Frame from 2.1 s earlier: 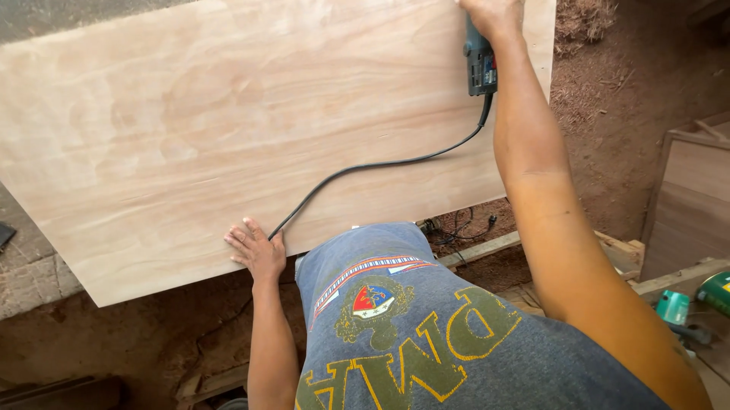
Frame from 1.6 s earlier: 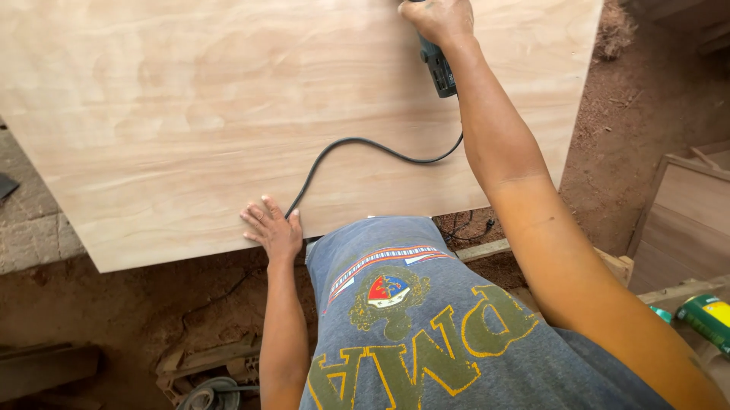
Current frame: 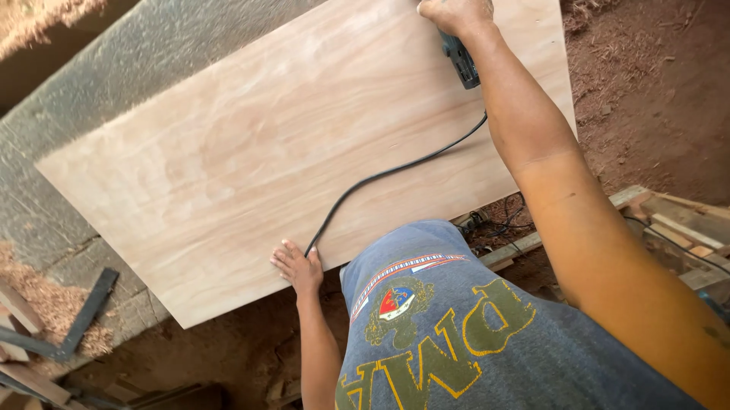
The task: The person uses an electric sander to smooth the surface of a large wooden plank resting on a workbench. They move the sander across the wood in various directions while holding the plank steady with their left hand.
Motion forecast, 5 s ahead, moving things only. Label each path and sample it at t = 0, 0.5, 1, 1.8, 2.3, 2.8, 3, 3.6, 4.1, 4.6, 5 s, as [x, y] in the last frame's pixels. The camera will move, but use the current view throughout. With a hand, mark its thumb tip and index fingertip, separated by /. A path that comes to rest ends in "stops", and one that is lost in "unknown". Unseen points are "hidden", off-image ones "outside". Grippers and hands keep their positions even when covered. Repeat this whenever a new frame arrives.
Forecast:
blue corded electric sander: [454, 43] [502, 26] [554, 7] [521, 28] [468, 54] [350, 99] [313, 112] [423, 47] [511, 4] [489, 58] [419, 120]
left hand: [313, 248]/[283, 240] [332, 234]/[326, 217] [327, 233]/[316, 218] [325, 255]/[320, 251] [312, 233]/[291, 223] [308, 227]/[287, 218] [308, 226]/[285, 217] [301, 224]/[282, 215] [319, 223]/[314, 222] [273, 306]/[280, 312] [208, 339]/[194, 339]

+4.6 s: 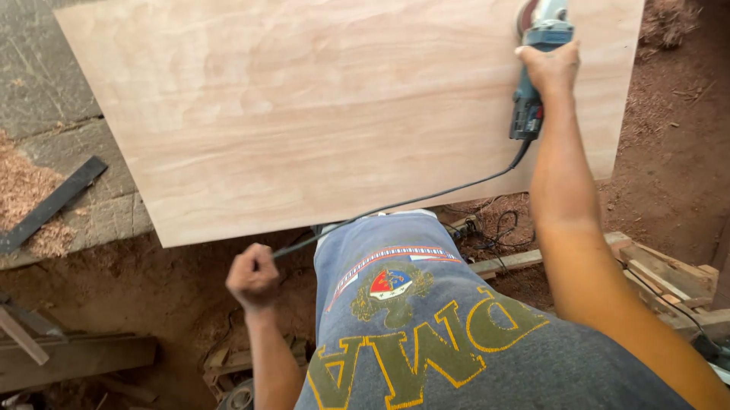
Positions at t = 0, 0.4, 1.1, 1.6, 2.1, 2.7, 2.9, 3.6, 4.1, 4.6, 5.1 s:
blue corded electric sander: [538, 66] [458, 104] [412, 122] [307, 118] [437, 107] [466, 92] [426, 96] [348, 94] [445, 71] [521, 81] [463, 88]
left hand: [259, 246]/[263, 255] [185, 256]/[167, 255] [232, 191]/[210, 178] [224, 197]/[206, 192] [220, 193]/[197, 187] [273, 190]/[220, 172] [284, 199]/[220, 171] [271, 199]/[203, 169] [258, 197]/[185, 168] [256, 202]/[182, 172] [276, 202]/[210, 176]
right hand: [520, 50]/[559, 38] [437, 95]/[478, 83] [390, 111]/[422, 88] [309, 136]/[330, 106] [422, 105]/[463, 92] [452, 86]/[502, 75] [412, 99]/[457, 76] [343, 114]/[361, 87] [431, 82]/[462, 64] [517, 73]/[544, 76] [451, 95]/[482, 81]

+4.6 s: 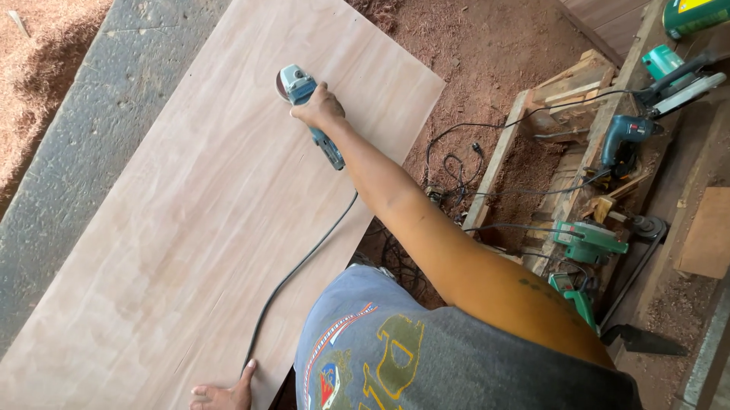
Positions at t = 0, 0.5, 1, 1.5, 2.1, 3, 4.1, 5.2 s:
blue corded electric sander: [310, 112] [277, 160] [265, 197] [237, 251] [161, 315] [104, 336] [194, 230] [256, 116]
left hand: [252, 362]/[186, 394] [263, 348]/[204, 378] [272, 361]/[231, 378] [267, 364]/[230, 381] [259, 368]/[226, 385] [261, 371]/[228, 385] [266, 378]/[231, 397] [285, 378]/[234, 398]
right hand: [297, 114]/[323, 90] [271, 174]/[286, 141] [265, 212]/[272, 171] [229, 267]/[229, 234] [160, 329]/[145, 304] [76, 355]/[77, 341] [166, 240]/[162, 213] [216, 115]/[227, 89]

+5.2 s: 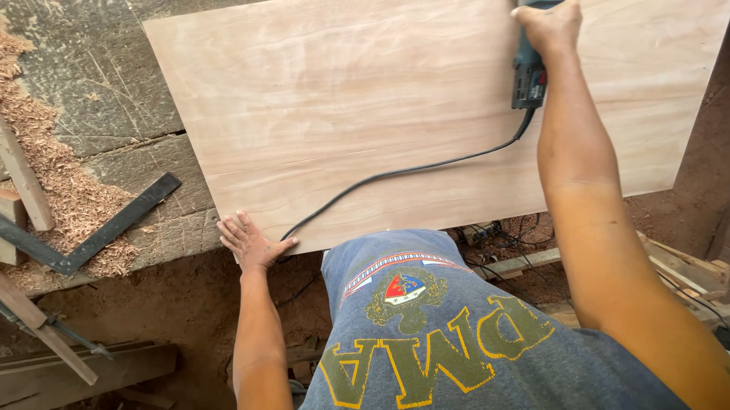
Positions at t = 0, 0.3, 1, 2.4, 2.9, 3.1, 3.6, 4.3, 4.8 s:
blue corded electric sander: [533, 51] [563, 44] [425, 58] [442, 52] [357, 69] [335, 67] [290, 75] [314, 103] [387, 101]
left hand: [298, 239]/[237, 211] [298, 237]/[236, 210] [300, 238]/[239, 210] [306, 234]/[245, 206] [321, 236]/[266, 206] [327, 235]/[274, 207] [333, 239]/[283, 207] [329, 238]/[278, 208] [315, 236]/[260, 209]
right hand: [517, 13]/[545, 5] outside [395, 28]/[413, 15] [420, 45]/[448, 21] [327, 67]/[347, 32] [303, 64]/[319, 24] [243, 60]/[260, 47] [292, 105]/[303, 74] [362, 99]/[386, 75]

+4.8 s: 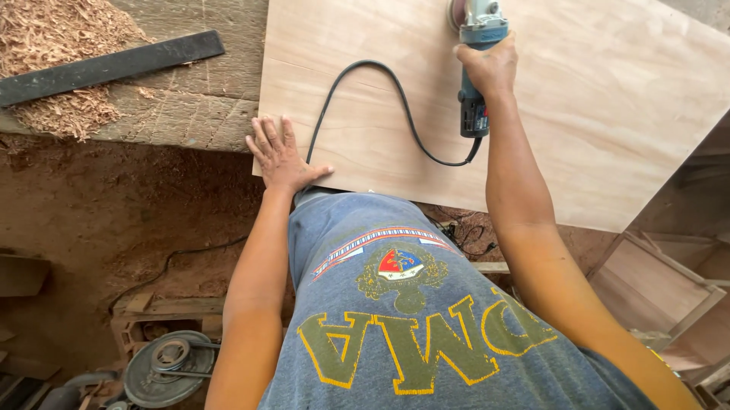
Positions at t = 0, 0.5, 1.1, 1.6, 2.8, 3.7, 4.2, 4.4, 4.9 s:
blue corded electric sander: [478, 61] [531, 88] [450, 74] [386, 68] [470, 87] [378, 75] [336, 37] [356, 48] [447, 129]
left hand: [331, 169]/[280, 115] [331, 169]/[278, 115] [311, 186]/[286, 153] [312, 185]/[285, 153] [291, 178]/[274, 154] [288, 160]/[275, 165] [280, 161]/[269, 162] [277, 161]/[265, 164] [276, 164]/[262, 166]
right hand: [458, 47]/[489, 36] [522, 68]/[544, 68] [431, 60]/[461, 48] [362, 43]/[383, 29] [464, 51]/[478, 47] [362, 54]/[376, 50] [334, 41]/[347, 34] [351, 55]/[371, 37] [450, 95]/[459, 101]

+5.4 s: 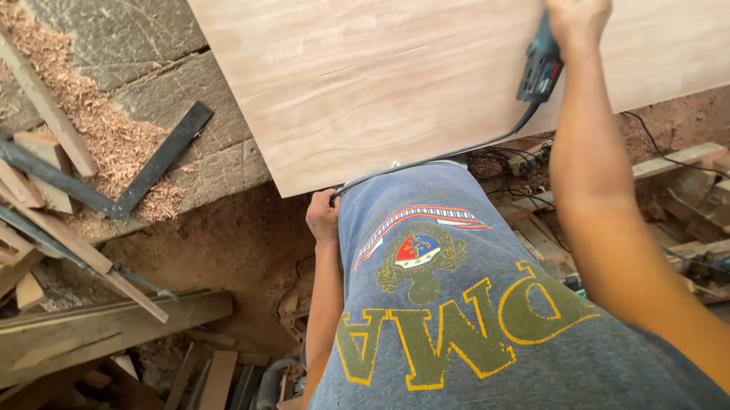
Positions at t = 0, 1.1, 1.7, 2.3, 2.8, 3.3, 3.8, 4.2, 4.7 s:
blue corded electric sander: [545, 48] [369, 90] [294, 77] [404, 85] [421, 83] [522, 77] [591, 204] [640, 250] [729, 231]
left hand: [338, 194]/[333, 190] [332, 202]/[326, 202] [316, 206]/[313, 203] [318, 202]/[317, 194] [324, 201]/[322, 193] [325, 201]/[323, 196] [351, 210]/[353, 196] [545, 279]/[582, 249] [621, 262]/[662, 231]
right hand: outside [347, 88]/[362, 66] [300, 94]/[307, 60] [387, 84]/[414, 56] [403, 74]/[425, 55] [517, 46]/[533, 31] [632, 197]/[616, 184] [678, 249]/[660, 221] outside

